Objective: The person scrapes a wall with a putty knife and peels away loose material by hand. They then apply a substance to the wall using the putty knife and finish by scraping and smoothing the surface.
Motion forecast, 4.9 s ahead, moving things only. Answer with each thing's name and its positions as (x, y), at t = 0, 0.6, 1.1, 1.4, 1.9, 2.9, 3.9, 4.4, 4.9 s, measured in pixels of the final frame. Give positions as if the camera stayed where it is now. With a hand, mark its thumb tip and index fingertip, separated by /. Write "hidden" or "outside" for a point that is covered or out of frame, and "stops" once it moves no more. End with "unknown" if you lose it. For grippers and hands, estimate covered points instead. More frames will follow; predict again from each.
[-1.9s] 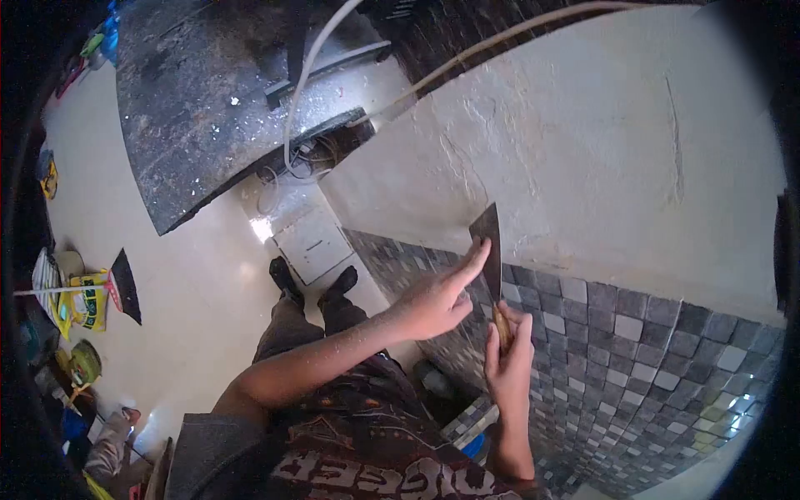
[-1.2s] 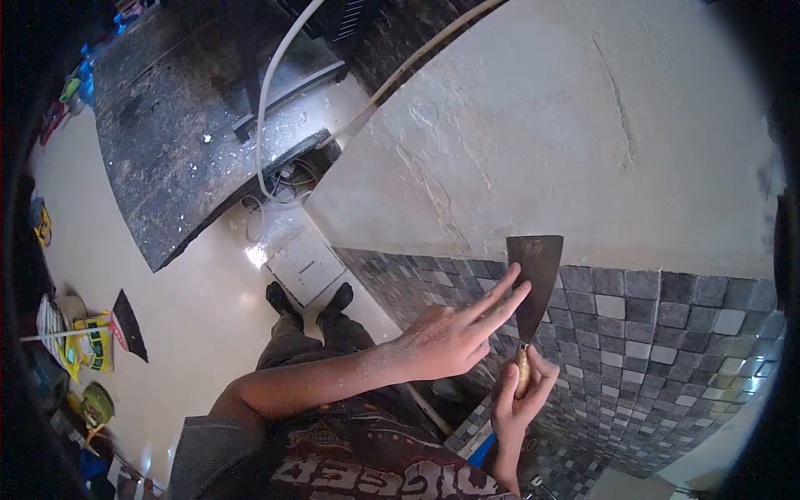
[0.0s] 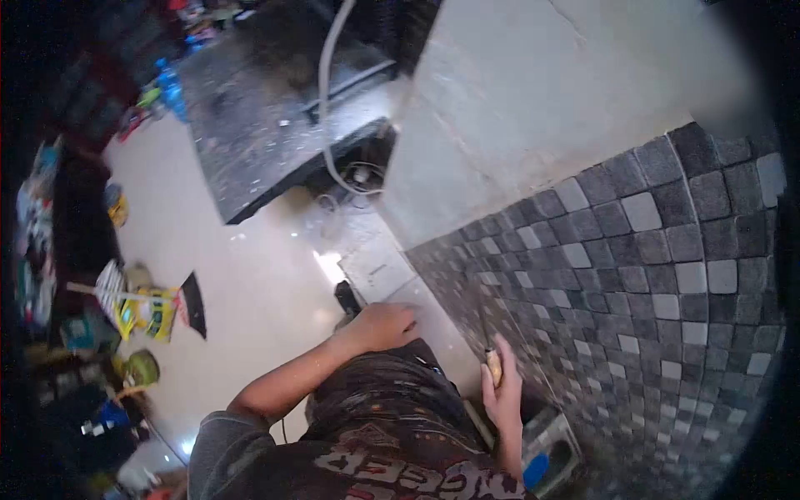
putty knife with wooden handle: (486, 335) (446, 358) (441, 363) (422, 365) (387, 369) (431, 365) (416, 319) (459, 286) (470, 294)
left hand: (416, 331)/(424, 317) (418, 406)/(395, 402) (401, 426)/(399, 405) (393, 414)/(393, 398) (390, 407)/(387, 397) (392, 413)/(397, 399) (358, 307)/(356, 303) (390, 256)/(384, 249) (380, 330)/(357, 319)
right hand: (485, 368)/(499, 342) (455, 390)/(455, 386) (456, 408)/(448, 389) (443, 398)/(441, 387) (416, 390)/(421, 384) (453, 405)/(455, 386) (414, 364)/(426, 362) (472, 329)/(483, 312) (468, 323)/(477, 308)

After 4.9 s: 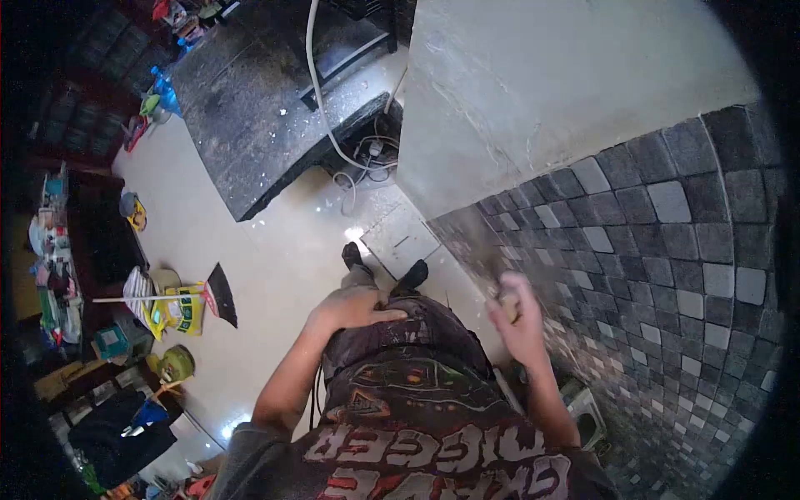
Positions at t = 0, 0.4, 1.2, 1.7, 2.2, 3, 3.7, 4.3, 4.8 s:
putty knife with wooden handle: (488, 278) (423, 324) (496, 198) (518, 178) (513, 181) (519, 194) (491, 156) (457, 117) (454, 113)
left hand: (399, 316)/(376, 305) (382, 347)/(379, 337) (479, 210)/(463, 180) (522, 209)/(491, 149) (505, 216)/(488, 151) (502, 229)/(494, 164) (473, 188)/(466, 123) (450, 155)/(432, 91) (438, 148)/(429, 82)
right hand: (486, 308)/(495, 292) (445, 349)/(452, 330) (517, 256)/(510, 217) (534, 224)/(531, 197) (527, 223)/(527, 200) (526, 239)/(526, 216) (503, 203)/(505, 177) (469, 163)/(475, 138) (457, 153)/(466, 131)

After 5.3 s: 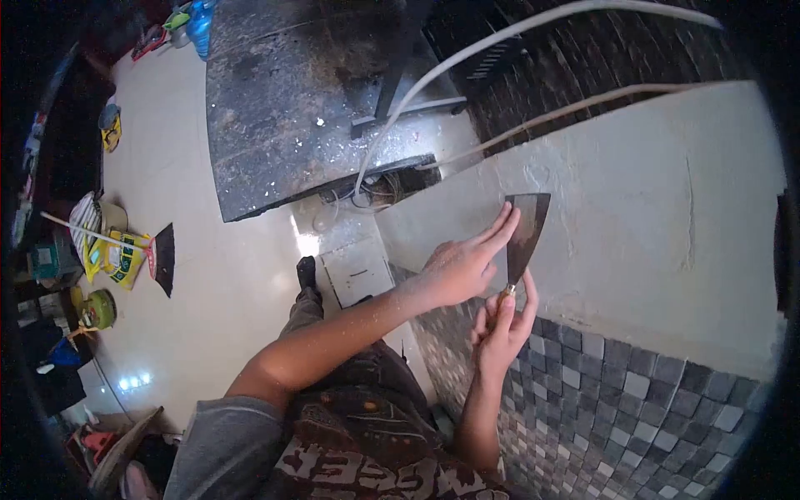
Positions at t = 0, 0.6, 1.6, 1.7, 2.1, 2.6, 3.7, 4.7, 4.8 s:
putty knife with wooden handle: (520, 250) (515, 246) (519, 256) (526, 259) (526, 262) (506, 231) (512, 250) (516, 284) (514, 284)
small white paint flake: hidden hidden (495, 185) (495, 185) (472, 177) hidden hidden hidden hidden
larger white paint flake: hidden hidden hidden hidden hidden hidden (491, 154) (487, 178) (484, 180)
left hand: (485, 269)/(511, 207) (486, 257)/(505, 195) (484, 246)/(498, 198) (484, 195)/(477, 177) (478, 187)/(472, 178) (476, 245)/(506, 201) (479, 266)/(506, 217) (491, 190)/(484, 166) (485, 191)/(480, 169)
right hand: (510, 293)/(519, 270) (505, 283)/(511, 260) (504, 305)/(517, 282) (508, 311)/(518, 287) (507, 312)/(517, 288) (494, 276)/(500, 256) (499, 291)/(508, 269) (499, 327)/(509, 303) (498, 328)/(508, 304)

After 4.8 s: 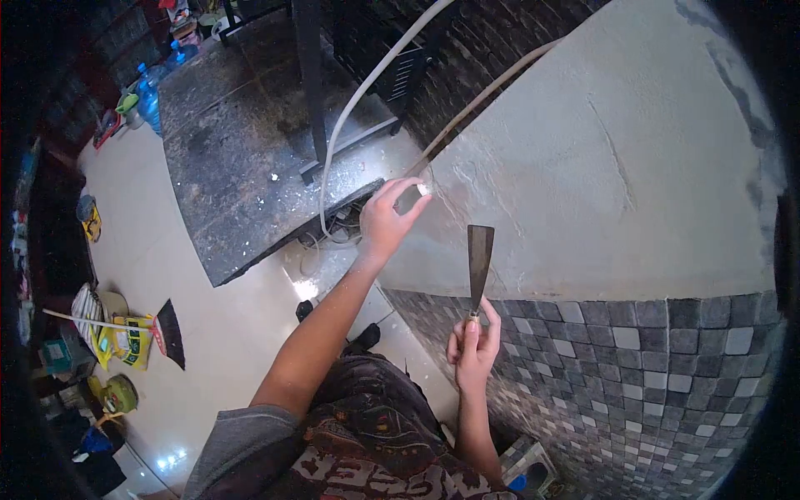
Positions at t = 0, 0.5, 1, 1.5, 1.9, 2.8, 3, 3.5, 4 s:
putty knife with wooden handle: (478, 276) (474, 279) (477, 282) (476, 278) (471, 272) (461, 253) (446, 224) (439, 211) (443, 223)
larger white paint flake: (422, 190) (413, 209) hidden hidden hidden hidden hidden hidden hidden
left hand: (427, 199)/(418, 181) (411, 218)/(406, 202) (413, 212)/(413, 183) (391, 225)/(409, 193) (403, 217)/(418, 180) (406, 200)/(420, 176) (400, 202)/(414, 183) (387, 209)/(398, 185) (399, 212)/(405, 172)
right hand: (473, 321)/(479, 296) (469, 325)/(475, 300) (470, 327)/(477, 304) (469, 324)/(476, 300) (465, 319)/(472, 295) (459, 300)/(467, 274) (457, 267)/(461, 243) (447, 255)/(455, 231) (448, 262)/(454, 238)

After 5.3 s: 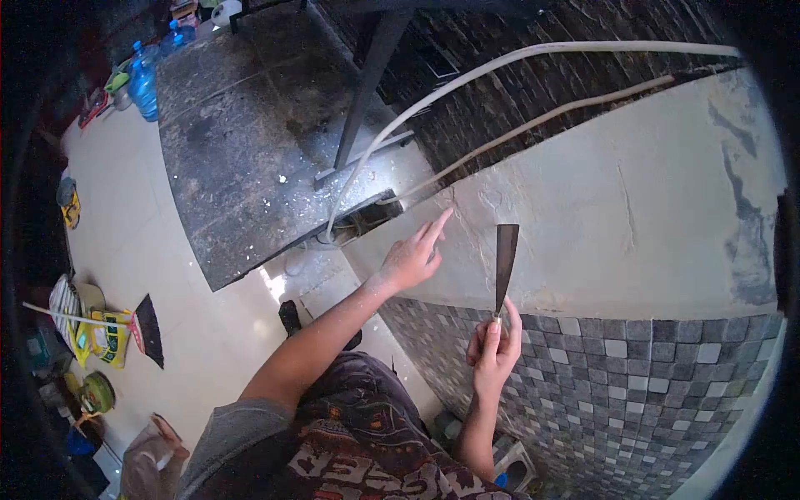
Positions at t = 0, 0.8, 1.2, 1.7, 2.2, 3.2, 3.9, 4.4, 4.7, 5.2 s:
putty knife with wooden handle: (504, 274) (507, 283) (510, 291) (503, 286) (508, 290) (508, 289) (507, 294) (514, 271) (514, 277) (444, 212)
left hand: (436, 253)/(446, 208) (438, 256)/(448, 213) (442, 257)/(449, 214) (443, 253)/(454, 231) (430, 256)/(443, 212) (437, 254)/(445, 214) (443, 257)/(452, 217) (443, 263)/(453, 244) (435, 265)/(441, 248) (413, 259)/(417, 237)
right hand: (495, 321)/(505, 298) (496, 332)/(506, 308) (497, 338)/(507, 314) (493, 333)/(502, 309) (497, 336)/(506, 312) (497, 335)/(506, 312) (489, 341)/(505, 317) (544, 312)/(556, 296) (543, 254)/(549, 249) (435, 173)/(439, 153)

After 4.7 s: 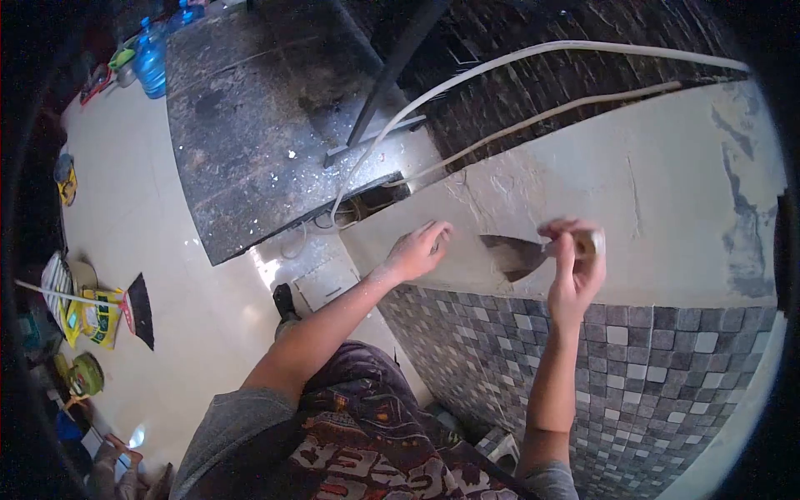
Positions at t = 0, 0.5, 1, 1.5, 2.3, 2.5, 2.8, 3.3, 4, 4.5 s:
putty knife with wooden handle: (529, 255) (462, 189) (448, 201) (439, 193) (445, 197) (467, 192) (461, 196) (455, 208) (458, 337) (484, 335)
left hand: (443, 247)/(450, 231) (421, 239)/(427, 218) (408, 245)/(412, 227) (410, 253)/(415, 236) (403, 261)/(407, 243) (400, 264)/(404, 246) (398, 263)/(402, 246) (391, 268)/(393, 251) (434, 227)/(453, 188) (427, 222)/(453, 192)
right hand: (557, 234)/(563, 229) (455, 151)/(461, 132) (440, 168)/(442, 151) (419, 158)/(422, 142) (444, 171)/(449, 152) (463, 170)/(472, 153) (471, 178)/(481, 170) (457, 201)/(461, 197) (446, 332)/(453, 324) (475, 328)/(481, 324)

